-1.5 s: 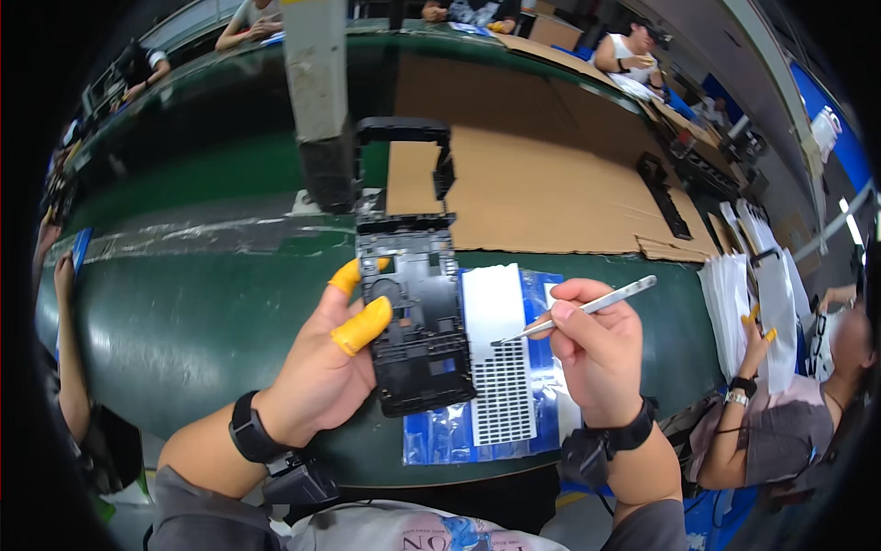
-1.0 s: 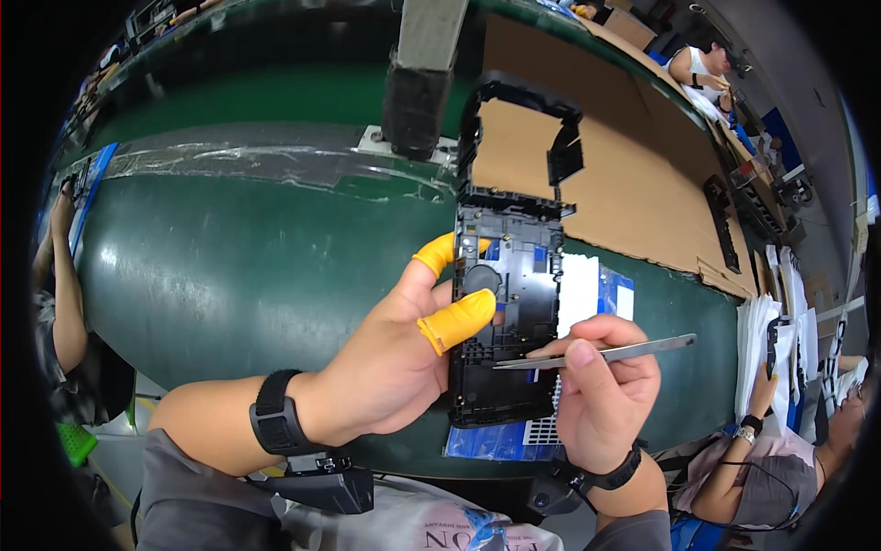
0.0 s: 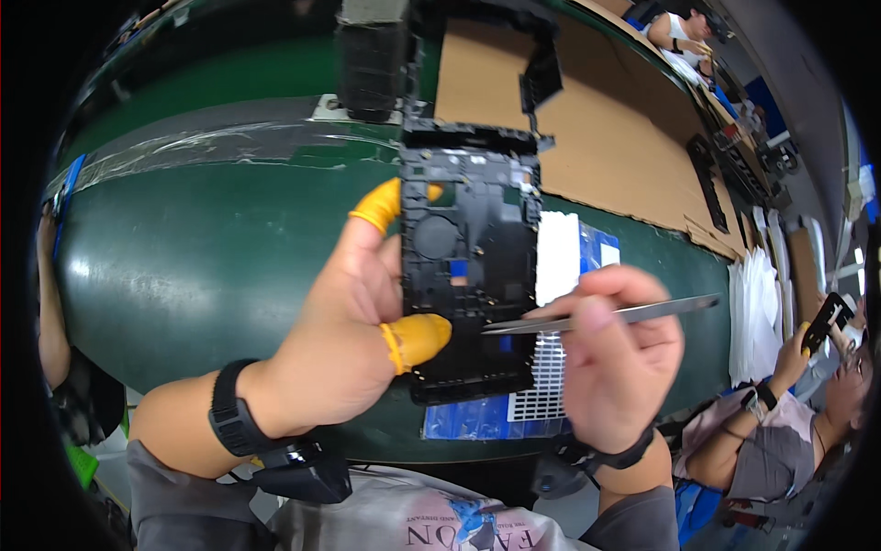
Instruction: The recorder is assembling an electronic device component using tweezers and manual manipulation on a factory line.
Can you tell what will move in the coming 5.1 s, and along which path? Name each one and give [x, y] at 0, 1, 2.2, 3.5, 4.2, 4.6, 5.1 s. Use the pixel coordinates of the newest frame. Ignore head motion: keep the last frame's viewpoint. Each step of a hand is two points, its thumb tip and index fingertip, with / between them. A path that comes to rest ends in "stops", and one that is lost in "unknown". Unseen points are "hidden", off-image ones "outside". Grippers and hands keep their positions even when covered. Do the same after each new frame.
metal tweezers: [606, 317] [625, 298] [582, 318] [691, 251] [679, 260] [725, 280] [740, 281]
black plastic device housing: [471, 220] [457, 216] hidden [250, 267] hidden hidden hidden
left hand: [461, 339]/[430, 183] [406, 224]/[425, 177] unknown
right hand: [591, 314]/[593, 276] [606, 290]/[602, 275] [559, 311]/[561, 272] [696, 236]/[686, 229] [656, 241]/[653, 232] [730, 276]/[724, 252] [747, 274]/[743, 257]

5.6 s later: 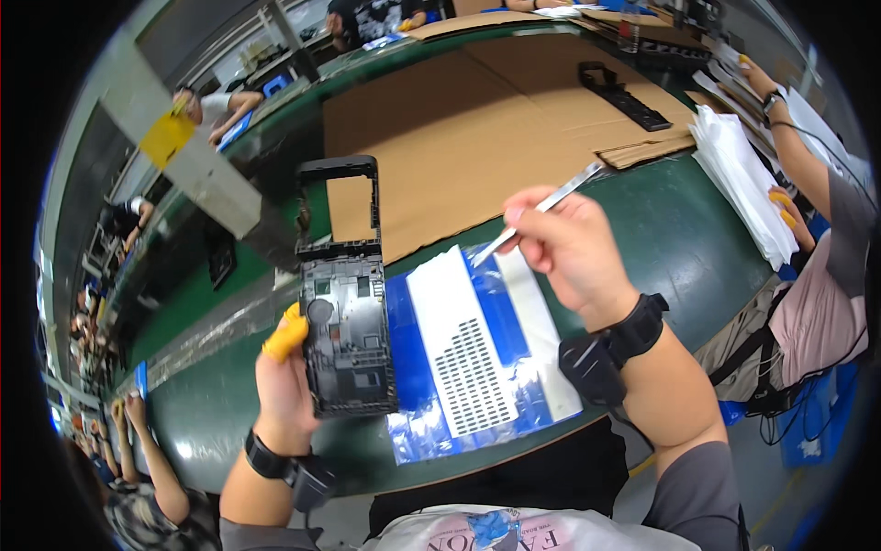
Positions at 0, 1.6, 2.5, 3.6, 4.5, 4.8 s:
metal tweezers: [540, 211] [434, 393] [431, 393] [506, 315] [412, 365] [411, 364]
black plastic device housing: [344, 296] [364, 352] [365, 345] [345, 339] [382, 350] [383, 349]
left hand: [303, 318]/[328, 292] [342, 394]/[346, 351] [367, 431]/[342, 349] [293, 370]/[318, 340] [314, 381]/[344, 354] [314, 382]/[345, 355]
right hand: [518, 216]/[511, 214] [416, 411]/[407, 378] [412, 402]/[407, 375] [489, 319]/[486, 303] [395, 368]/[394, 346] [392, 369]/[391, 345]

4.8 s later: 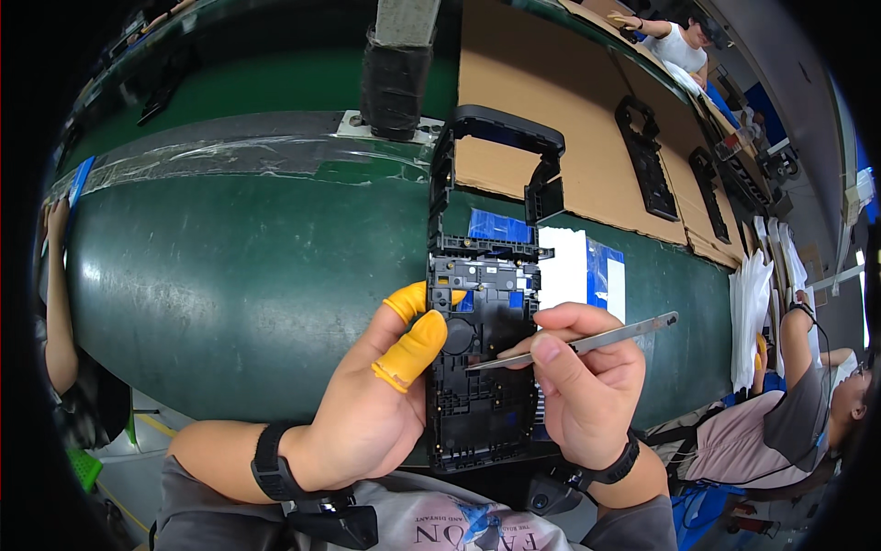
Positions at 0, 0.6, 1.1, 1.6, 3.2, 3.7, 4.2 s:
metal tweezers: [575, 346] [710, 327] [690, 336] [694, 347] [618, 337] [624, 373] [579, 399]
black plastic device housing: [489, 296] [445, 325] [298, 76] stops
black plastic device housing: [647, 158] [647, 158] [647, 158] [647, 158] [469, 269] [488, 295] [491, 304]
left hand: [429, 314]/[458, 286] [405, 382]/[409, 292] [242, 53]/[243, 44] [628, 192]/[639, 176] [399, 311]/[403, 259] [441, 320]/[460, 278] [455, 330]/[463, 287]
right hand: [547, 341]/[545, 310] [723, 320]/[714, 296] [691, 329]/[687, 315] [695, 338]/[691, 325] [590, 330]/[590, 316] [614, 368]/[612, 345] [553, 403]/[557, 370]

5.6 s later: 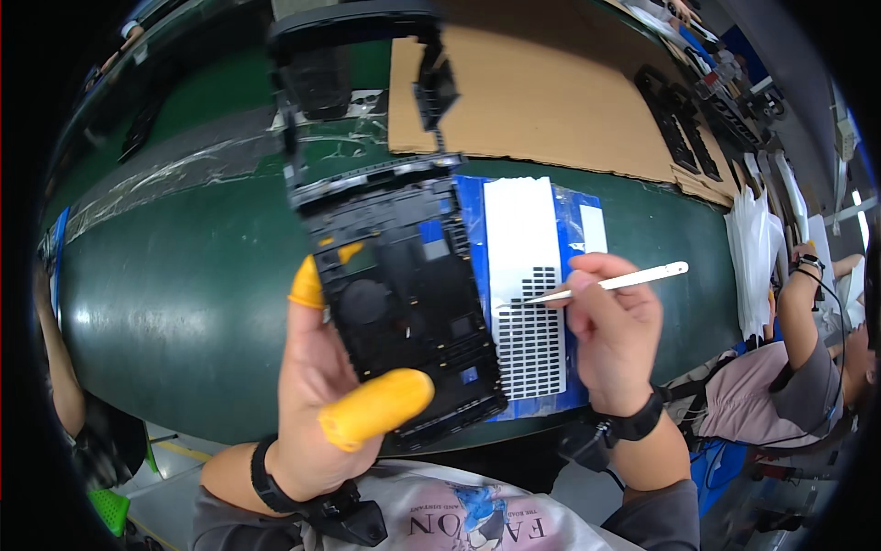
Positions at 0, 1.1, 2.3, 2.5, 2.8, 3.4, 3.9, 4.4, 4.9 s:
metal tweezers: [608, 284] [559, 342] [656, 300] [709, 326] [696, 335] hidden hidden hidden hidden
black plastic device housing: [392, 248] [455, 284] [412, 297] [227, 281] [155, 114] stops
left hand: [427, 384]/[353, 240] [393, 316]/[415, 275] [377, 384]/[361, 285] [181, 309]/[185, 256] [156, 102]/[162, 100] [127, 227]/[136, 208] [147, 212]/[156, 195] [141, 230]/[144, 212] [148, 232]/[149, 217]
right hand: [580, 278]/[576, 260] [530, 336]/[526, 308] [661, 288]/[655, 256] [713, 318]/[708, 298] [696, 329]/[691, 309] [612, 515]/[588, 504] [506, 346]/[507, 341] [518, 280]/[517, 279] [471, 243]/[471, 245]

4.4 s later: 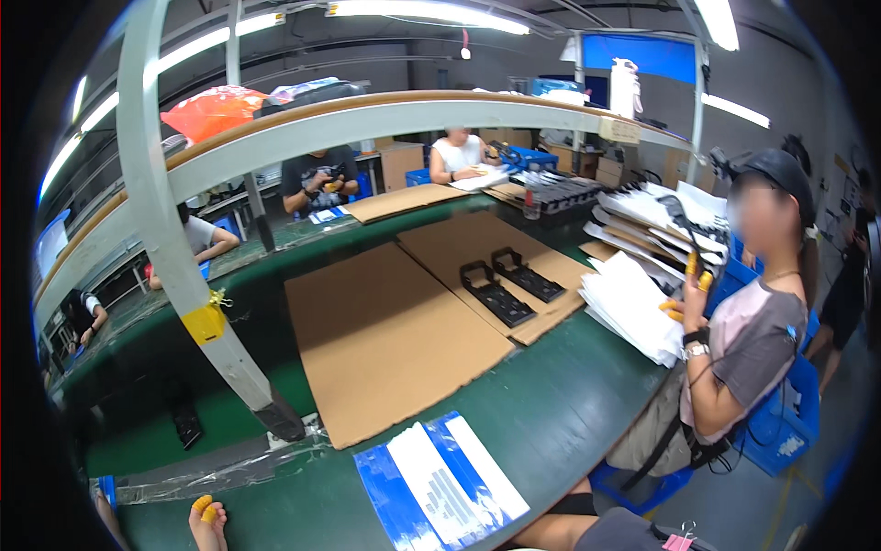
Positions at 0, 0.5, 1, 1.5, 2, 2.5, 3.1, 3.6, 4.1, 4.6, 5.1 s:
left hand: [212, 507]/[209, 497] [217, 508]/[214, 500] [217, 508]/[214, 500] [220, 509]/[217, 498] [223, 504]/[221, 493] [231, 527]/[233, 517] outside outside outside outside outside
right hand: [475, 469]/[478, 467] [431, 464]/[434, 464] [446, 477]/[448, 476] [454, 508]/[455, 508] outside [445, 547]/[446, 548] [474, 550]/outside [483, 541]/[484, 542] [510, 531]/[511, 533] [533, 514]/[534, 517] [571, 508]/[571, 512]

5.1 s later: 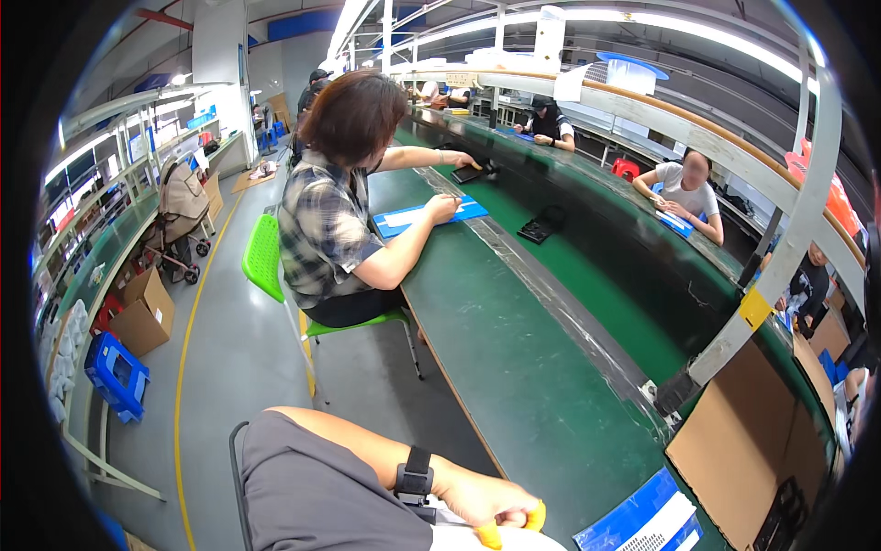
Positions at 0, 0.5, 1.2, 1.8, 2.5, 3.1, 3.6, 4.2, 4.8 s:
metal tweezers: hidden hidden outside outside outside outside [669, 538] [669, 536] outside
black plastic device housing: [776, 518] [776, 518] [771, 519] [750, 493] [688, 472] [686, 471] [679, 478] [677, 476] [688, 455]
left hand: [494, 545]/[524, 534] [595, 463]/[610, 451] [768, 508]/[763, 499] [734, 457]/[736, 455] [650, 461]/[650, 449] [652, 472]/[653, 457] [653, 486]/[655, 469] [650, 495]/[654, 466] [651, 477]/[651, 439]

